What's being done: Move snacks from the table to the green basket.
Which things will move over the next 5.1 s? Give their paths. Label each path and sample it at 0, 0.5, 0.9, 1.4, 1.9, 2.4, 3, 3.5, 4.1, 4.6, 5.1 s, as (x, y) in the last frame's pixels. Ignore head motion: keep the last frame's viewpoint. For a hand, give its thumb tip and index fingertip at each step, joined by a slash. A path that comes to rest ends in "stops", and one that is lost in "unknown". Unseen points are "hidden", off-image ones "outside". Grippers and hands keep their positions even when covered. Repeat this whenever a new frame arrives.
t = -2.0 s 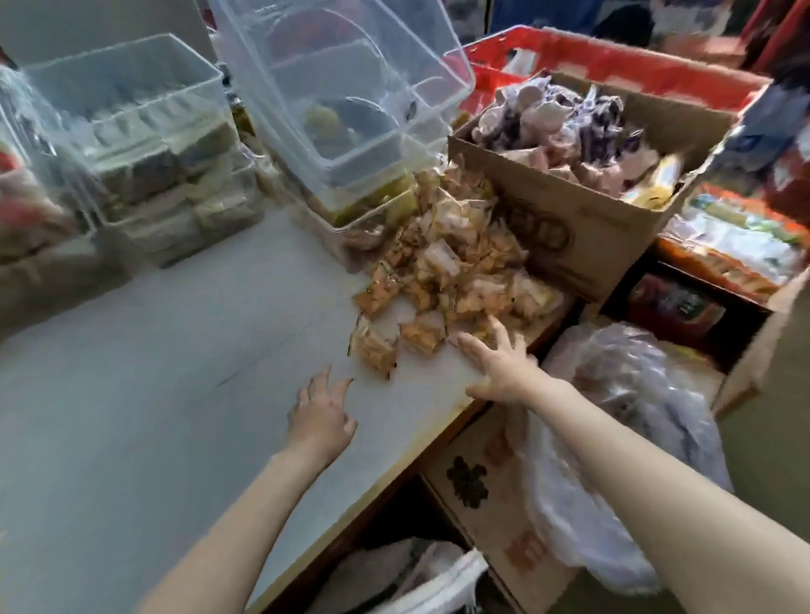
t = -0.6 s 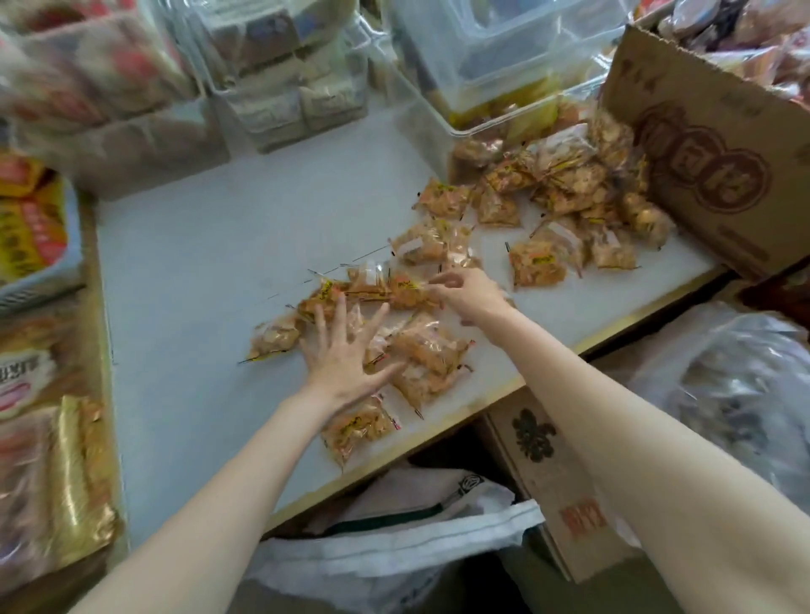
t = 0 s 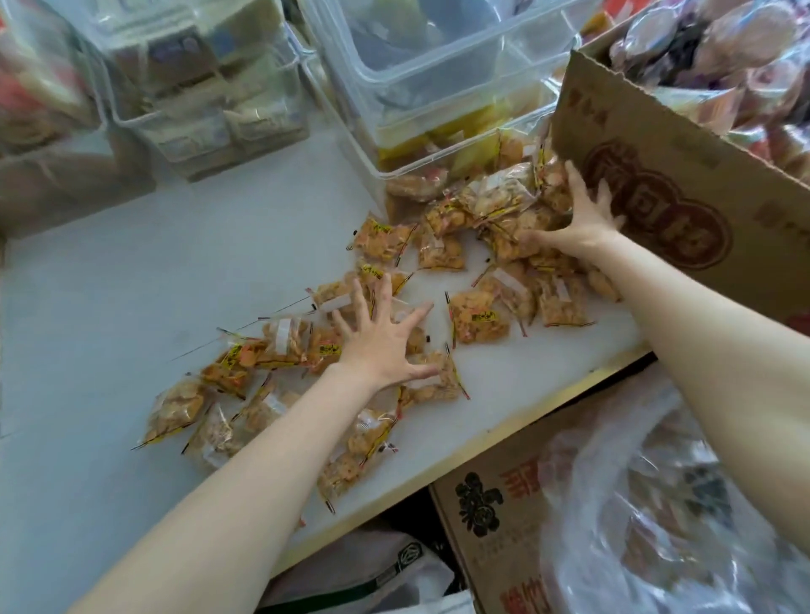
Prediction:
bunch of clear cracker packets: hidden (178, 470) (178, 470) (178, 470) (178, 470) (178, 470) (132, 540) (118, 560) outside hidden outside
bunch of clear cracker packets: hidden hidden (447, 371) (452, 384) (454, 392) (427, 336) (269, 496) (252, 465) outside hidden outside
left hand: (442, 369)/(429, 298) (365, 378)/(338, 321) (408, 365)/(408, 310) (388, 427)/(416, 363) (401, 408)/(387, 344) (382, 390)/(374, 354) (236, 478)/(175, 454) (213, 478)/(180, 464) outside outside outside
right hand: (518, 235)/(569, 161) (417, 307)/(442, 233) (487, 274)/(484, 227) (427, 356)/(448, 304) (451, 410)/(442, 341) (423, 354)/(400, 270) (292, 503)/(232, 430) (279, 489)/(260, 429) (35, 573)/outside outside outside

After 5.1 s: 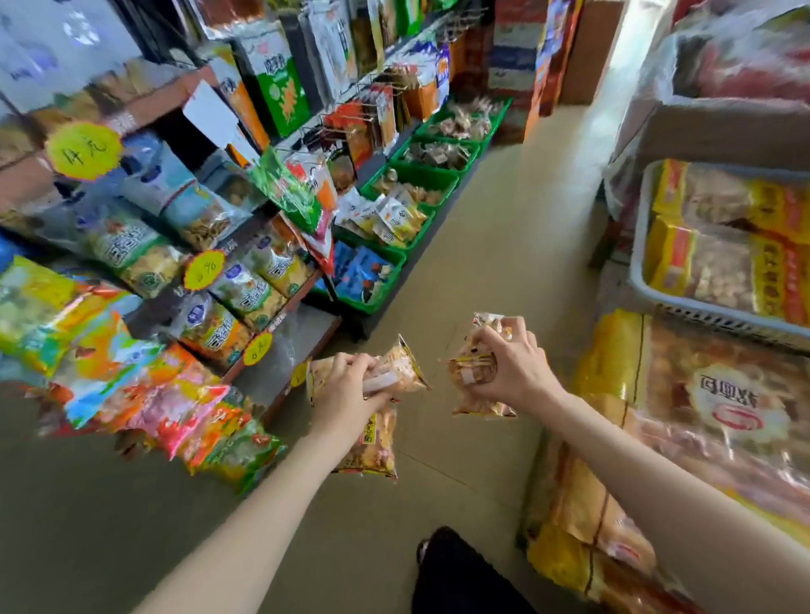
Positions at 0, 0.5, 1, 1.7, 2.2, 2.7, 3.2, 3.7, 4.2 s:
bunch of clear cracker packets: (367, 399) (369, 219) (423, 145) (411, 171) (419, 125) hidden hidden hidden hidden
bunch of clear cracker packets: (485, 367) (430, 172) (477, 115) (430, 174) (437, 136) hidden hidden hidden hidden
left hand: (390, 387)/(376, 364) (382, 210)/(377, 200) (429, 144)/(431, 137) (418, 176)/(418, 167) (433, 131)/(432, 128) (575, 107)/(596, 107) outside outside outside
right hand: (461, 383)/(471, 334) (425, 204)/(436, 183) (470, 141)/(480, 133) (427, 191)/(425, 174) (464, 129)/(469, 123) (629, 121)/(663, 108) outside outside outside

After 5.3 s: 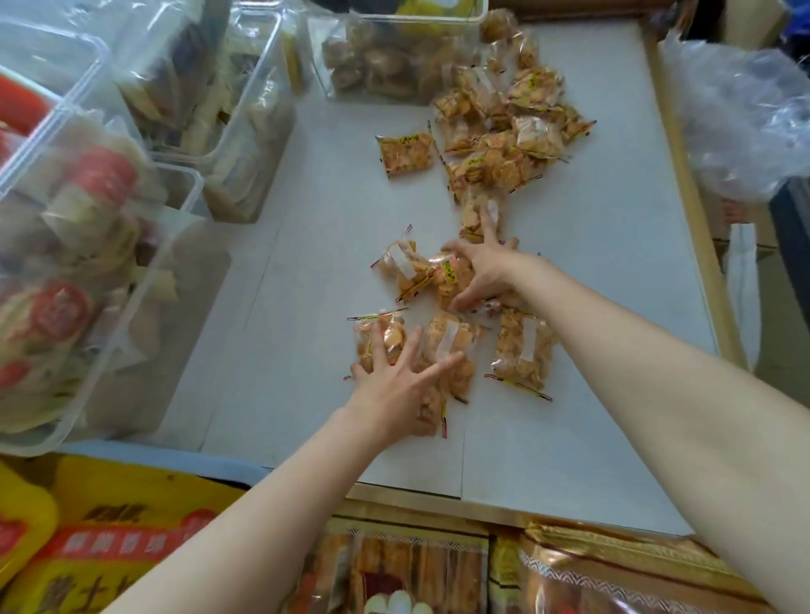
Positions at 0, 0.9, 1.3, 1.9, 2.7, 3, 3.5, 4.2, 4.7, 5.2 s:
bunch of clear cracker packets: (408, 367) (335, 413) (382, 369) (389, 342) (312, 369) outside outside outside outside outside
bunch of clear cracker packets: (458, 279) (453, 331) (541, 387) (533, 378) (437, 332) (96, 435) outside outside outside outside
left hand: (434, 422)/(459, 344) (348, 442)/(354, 394) (387, 423)/(455, 357) (400, 389)/(422, 354) (302, 472)/(296, 434) outside unknown
right hand: (449, 308)/(441, 245) (449, 382)/(434, 310) (537, 439)/(520, 352) (513, 434)/(514, 352) (417, 398)/(411, 317) outside unknown

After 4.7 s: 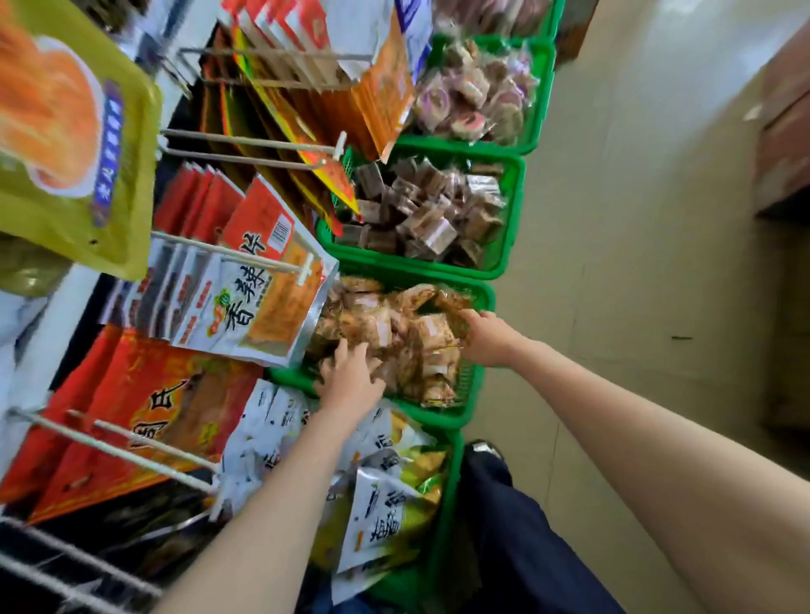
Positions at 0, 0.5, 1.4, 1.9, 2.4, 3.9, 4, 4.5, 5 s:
left hand: (378, 376)/(364, 341) outside unknown
right hand: (448, 351)/(457, 310) outside unknown

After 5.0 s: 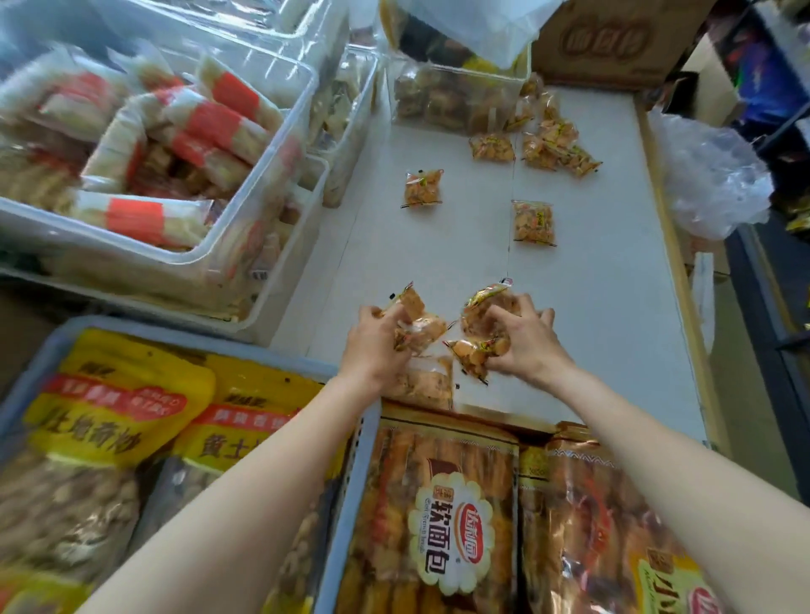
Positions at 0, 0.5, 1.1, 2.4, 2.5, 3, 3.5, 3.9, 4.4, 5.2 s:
bunch of clear cracker packets: (415, 348) outside hidden outside outside hidden hidden hidden hidden hidden
bunch of clear cracker packets: (485, 329) (6, 541) hidden outside outside hidden hidden hidden hidden hidden
bunch of clear cracker packets: (423, 189) (423, 189) (423, 189) (423, 189) (423, 189) (423, 189) (423, 189) (425, 182) (433, 176) (435, 232)
bunch of clear cracker packets: (563, 154) (563, 154) (563, 154) (563, 154) (563, 154) (563, 154) (563, 154) (563, 154) (540, 144) (547, 204)
small clear cracker packet: (492, 148) (492, 148) (492, 148) (492, 148) (492, 148) (492, 148) (492, 148) (492, 148) (486, 149) (464, 188)
left hand: (407, 345)/(409, 318) outside unknown
right hand: (482, 359)/(482, 320) (79, 593)/(64, 523) unknown

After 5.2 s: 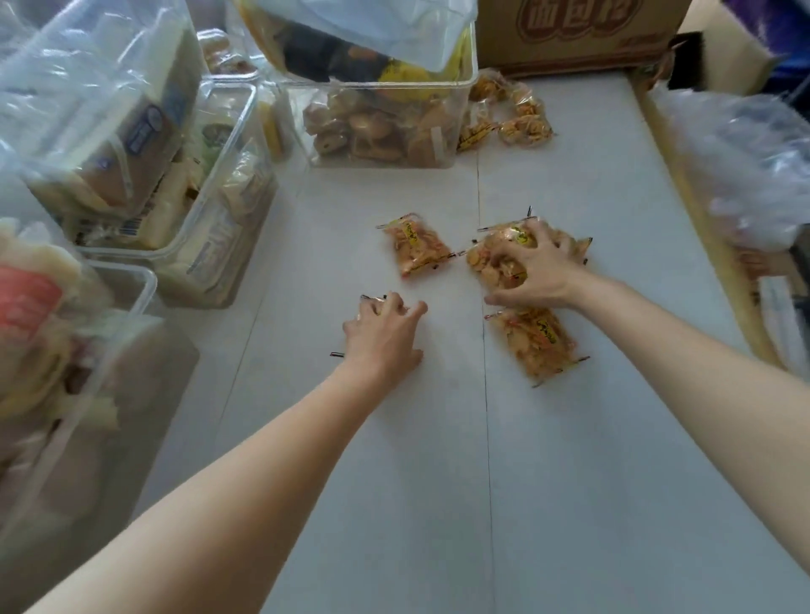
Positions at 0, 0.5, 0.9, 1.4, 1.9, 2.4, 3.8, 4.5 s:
bunch of clear cracker packets: (373, 323) (369, 421) (426, 412) (393, 474) (391, 495) outside hidden hidden
bunch of clear cracker packets: (532, 257) (543, 400) (535, 391) (497, 459) (497, 506) outside hidden hidden
left hand: (417, 347)/(421, 302) (396, 451)/(409, 345) (409, 435)/(481, 370) (378, 500)/(403, 454) (411, 498)/(376, 462) outside unknown
right hand: (485, 296)/(487, 252) (529, 425)/(567, 361) (539, 416)/(503, 310) (485, 481)/(462, 388) (490, 502)/(476, 427) (320, 580)/(301, 470) unknown

